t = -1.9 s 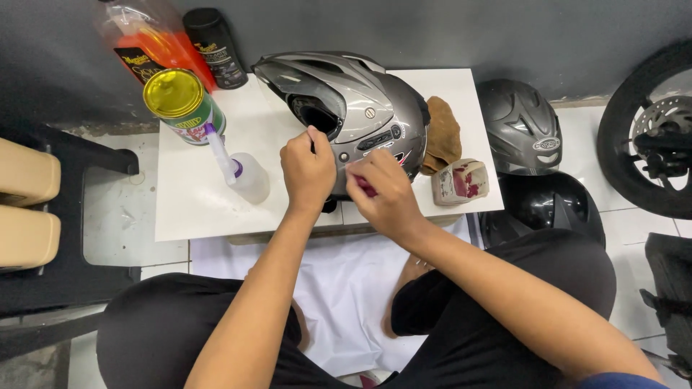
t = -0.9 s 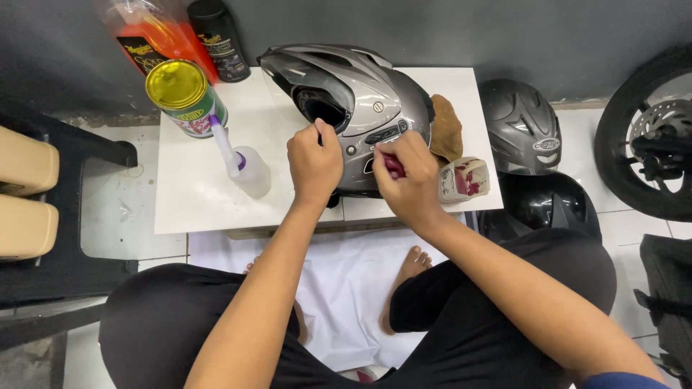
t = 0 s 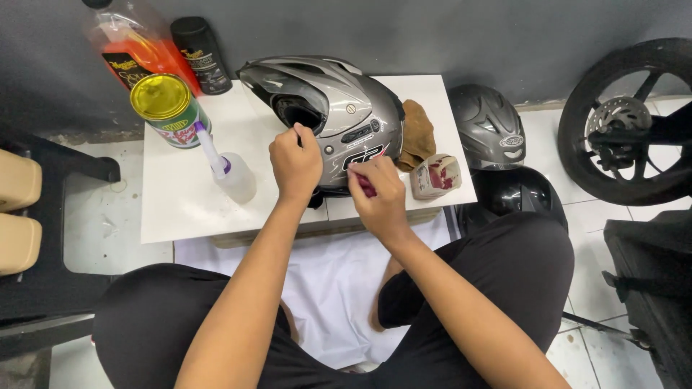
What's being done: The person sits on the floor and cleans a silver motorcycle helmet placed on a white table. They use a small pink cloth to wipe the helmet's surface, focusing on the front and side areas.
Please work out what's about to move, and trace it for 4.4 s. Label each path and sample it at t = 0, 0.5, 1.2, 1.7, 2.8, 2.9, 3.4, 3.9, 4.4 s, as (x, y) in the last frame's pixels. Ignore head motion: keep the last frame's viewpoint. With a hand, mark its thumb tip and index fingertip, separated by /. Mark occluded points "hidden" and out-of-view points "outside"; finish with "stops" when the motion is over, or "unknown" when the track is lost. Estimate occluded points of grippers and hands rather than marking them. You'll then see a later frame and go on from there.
small pink cloth: (365, 184) (383, 169) (365, 166) (332, 190) (400, 152) (414, 147) (386, 159) (413, 145) (410, 140)
right hand: (350, 169)/(349, 169) (371, 156)/(370, 156) (354, 153)/(352, 154) (318, 175)/(314, 177) (384, 139)/(387, 136) (397, 137)/(399, 132) (366, 147)/(368, 143) (398, 135)/(402, 130) (391, 129)/(398, 121)

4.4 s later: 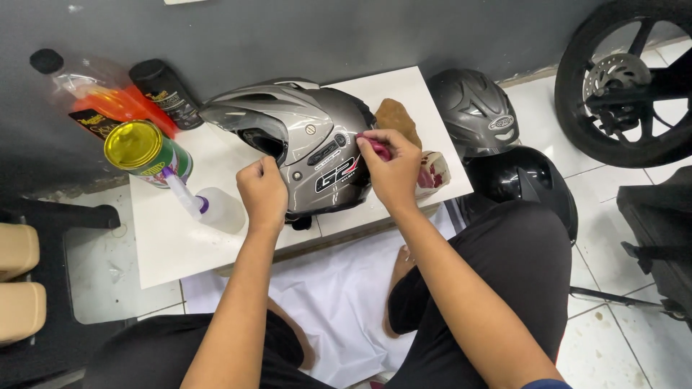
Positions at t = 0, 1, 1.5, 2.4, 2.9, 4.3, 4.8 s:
small pink cloth: (378, 148) (365, 136) (384, 125) (372, 114) (356, 116) (364, 109) (372, 113)
left hand: (265, 165)/(276, 182) (268, 165)/(279, 187) (270, 164)/(280, 188) (269, 168)/(279, 194) (269, 171)/(280, 195) stops
right hand: (358, 140)/(362, 131) (345, 128)/(347, 119) (369, 121)/(370, 113) (362, 115)/(365, 97) (340, 115)/(338, 103) (353, 108)/(351, 97) (361, 113)/(361, 103)

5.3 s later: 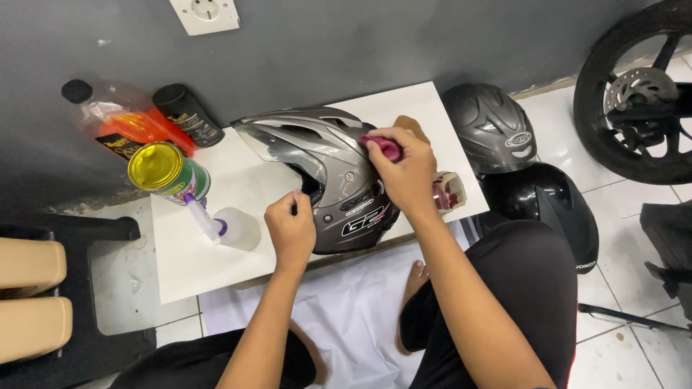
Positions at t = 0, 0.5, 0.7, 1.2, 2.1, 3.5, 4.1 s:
small pink cloth: (385, 148) (368, 149) (369, 152) (348, 138) (364, 152) (359, 167) (362, 162)
right hand: (370, 146)/(369, 135) (355, 147)/(351, 140) (357, 148)/(352, 142) (334, 137)/(327, 131) (348, 150)/(342, 146) (342, 164)/(337, 163) (346, 161)/(339, 160)

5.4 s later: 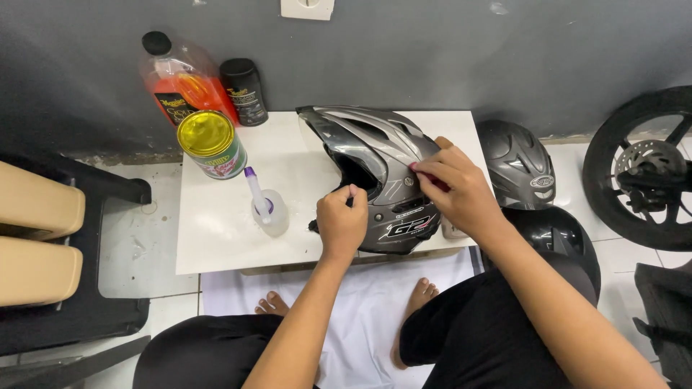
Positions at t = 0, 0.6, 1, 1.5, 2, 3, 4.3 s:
small pink cloth: (429, 177) (438, 178) (410, 172) (401, 167) (409, 168) (439, 190) (411, 215)
right hand: (417, 174)/(411, 168) (424, 176)/(418, 172) (401, 166)/(398, 165) (394, 163)/(387, 159) (400, 165)/(397, 163) (425, 186)/(419, 181) (399, 205)/(392, 203)

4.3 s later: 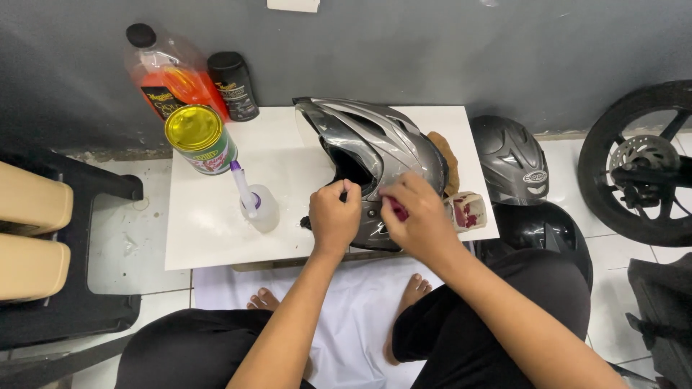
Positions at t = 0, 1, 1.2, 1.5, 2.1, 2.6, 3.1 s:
small pink cloth: (397, 209) (393, 215) (410, 203) (421, 203) (424, 205) (425, 198) (431, 194)
right hand: (386, 199)/(378, 197) (380, 205)/(372, 203) (403, 194)/(396, 192) (410, 193)/(405, 191) (413, 195)/(408, 191) (417, 188)/(412, 187) (422, 183)/(419, 182)

